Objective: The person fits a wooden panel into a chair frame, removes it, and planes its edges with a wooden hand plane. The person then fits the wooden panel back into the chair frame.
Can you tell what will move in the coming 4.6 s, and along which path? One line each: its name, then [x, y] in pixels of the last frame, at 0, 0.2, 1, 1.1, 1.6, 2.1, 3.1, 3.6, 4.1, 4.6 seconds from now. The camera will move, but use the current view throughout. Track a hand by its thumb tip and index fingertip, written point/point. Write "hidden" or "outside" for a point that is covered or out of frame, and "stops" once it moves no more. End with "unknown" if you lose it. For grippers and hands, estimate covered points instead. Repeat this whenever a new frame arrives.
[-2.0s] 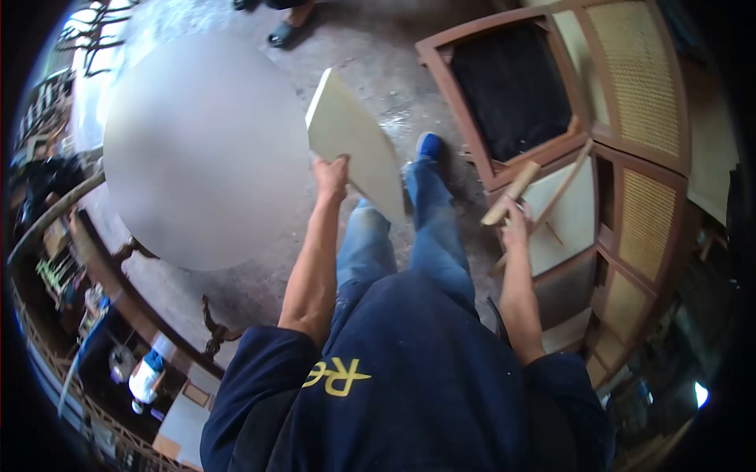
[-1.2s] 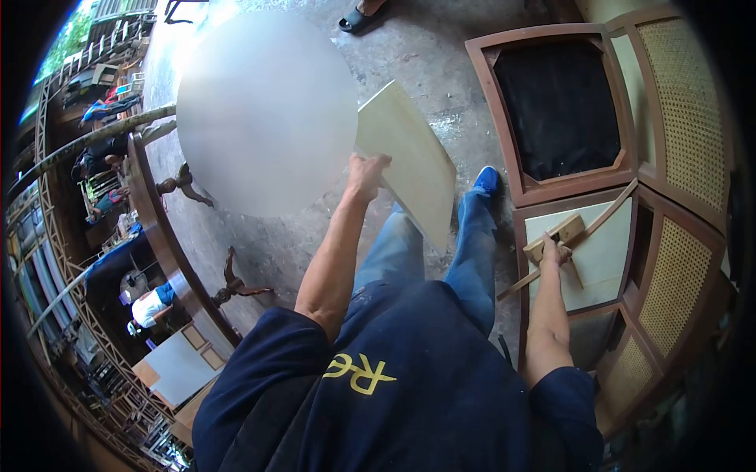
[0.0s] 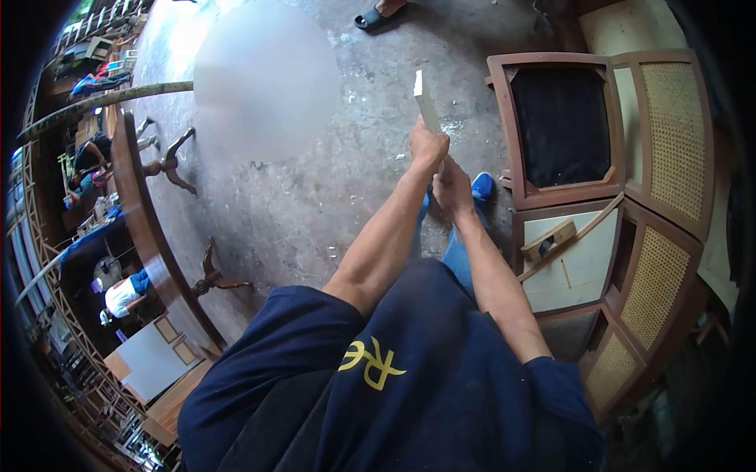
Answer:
pale square wooden panel: [431, 124] [439, 132] [459, 126] [468, 126] [538, 135] [567, 130] [572, 124] stops
left hand: [438, 135]/[433, 121] [458, 136]/[438, 115] [359, 117]/[357, 119] [369, 103]/[374, 114] [495, 70]/[477, 77] [548, 69]/[529, 63] [544, 68]/[543, 57] [545, 69]/[543, 58] [543, 65]/[543, 61] [538, 61]/[540, 63]
right hand: [439, 177]/[441, 168] [448, 171]/[449, 164] [536, 153]/[527, 148] [546, 162]/[537, 159] [567, 199]/[561, 200] [581, 192]/[579, 194] [588, 182]/[588, 182] [585, 181]/[585, 181] [587, 178]/[583, 189] [583, 180]/[581, 189]

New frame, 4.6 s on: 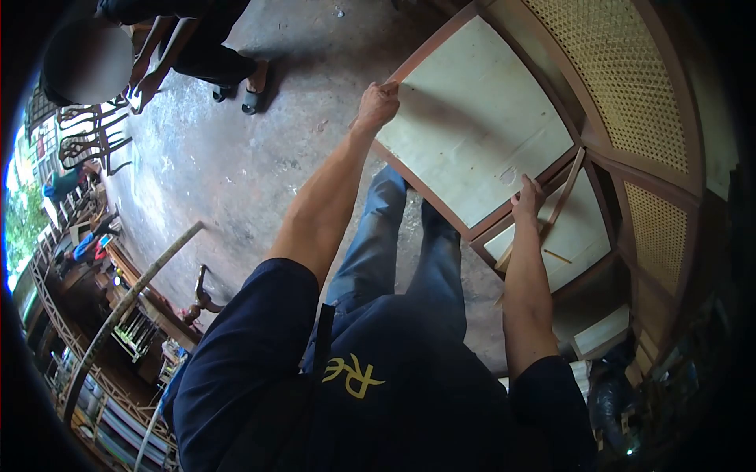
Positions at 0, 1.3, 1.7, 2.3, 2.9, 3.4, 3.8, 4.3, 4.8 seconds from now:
left hand: [393, 92]/[399, 88] [398, 241]/[404, 227] [355, 211]/[355, 195] [349, 255]/[353, 240] [317, 259]/[322, 247] [261, 195]/[264, 184] [263, 86]/[268, 77] [377, 27]/[393, 10] [471, 37]/[505, 32]
right hand: [524, 174]/[529, 176] [383, 243]/[383, 225] [442, 332]/[440, 331] [440, 343]/[440, 337] [436, 337]/[436, 329] [423, 294]/[423, 289] [399, 239]/[401, 235] [427, 212]/[425, 205] [431, 176]/[430, 182]

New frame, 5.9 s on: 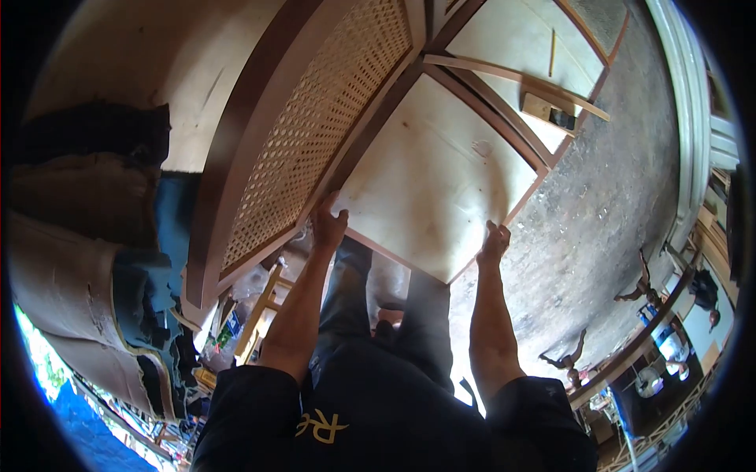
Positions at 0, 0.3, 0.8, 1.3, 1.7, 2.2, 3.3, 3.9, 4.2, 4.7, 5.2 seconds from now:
left hand: [344, 211]/[338, 191] [345, 216]/[331, 190] [345, 221]/[331, 207] [341, 225]/[322, 206] [341, 227]/[322, 207] [332, 223]/[328, 208] [364, 238]/[357, 229] [351, 253]/[349, 241] [362, 250]/[359, 238] [376, 216]/[368, 216] [531, 402]/[521, 402]
right hand: [489, 221]/[497, 223] [490, 222]/[498, 222] [492, 219]/[498, 220] [492, 220]/[499, 222] [491, 220]/[498, 222] [491, 220]/[498, 221] [464, 339]/[466, 332] [412, 329]/[420, 321] [411, 340]/[418, 333] [445, 328]/[453, 322] [512, 407]/[526, 392]

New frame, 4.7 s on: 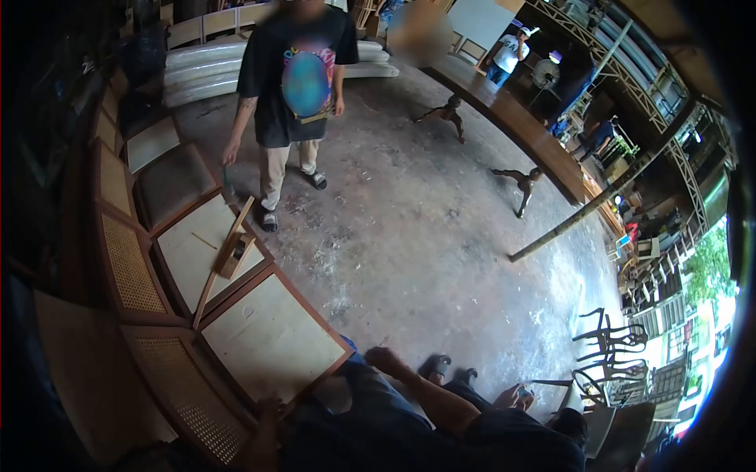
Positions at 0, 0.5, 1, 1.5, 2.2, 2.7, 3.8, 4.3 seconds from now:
left hand: [271, 389]/[278, 393] [292, 337]/[323, 336] unknown
right hand: [366, 362]/[362, 355] [317, 345]/[313, 333] [628, 370]/[632, 342] unknown

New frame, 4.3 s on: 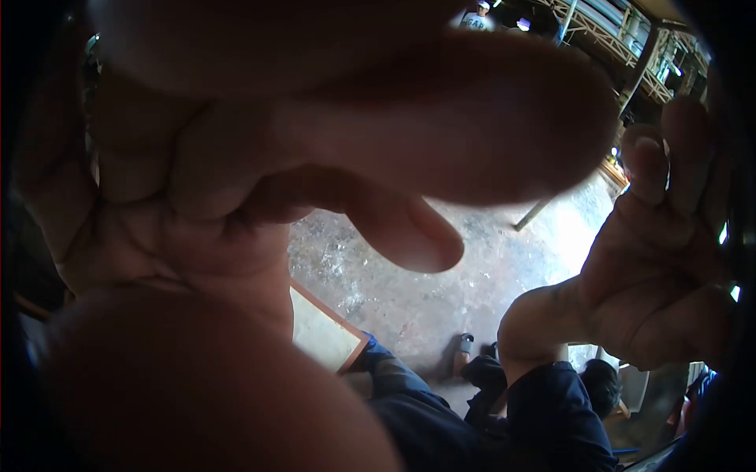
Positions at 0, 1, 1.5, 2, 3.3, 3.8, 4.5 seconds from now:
right hand: [704, 281]/[702, 175] [704, 281]/[721, 220] [708, 338]/[721, 280] unknown

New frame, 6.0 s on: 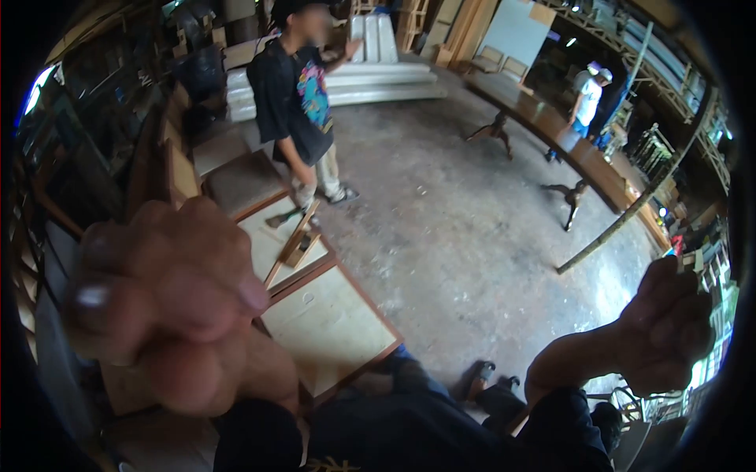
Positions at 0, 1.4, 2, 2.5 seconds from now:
left hand: [188, 434]/[88, 270] [68, 332]/[56, 133] [217, 268]/[262, 83] [254, 245]/[319, 83]

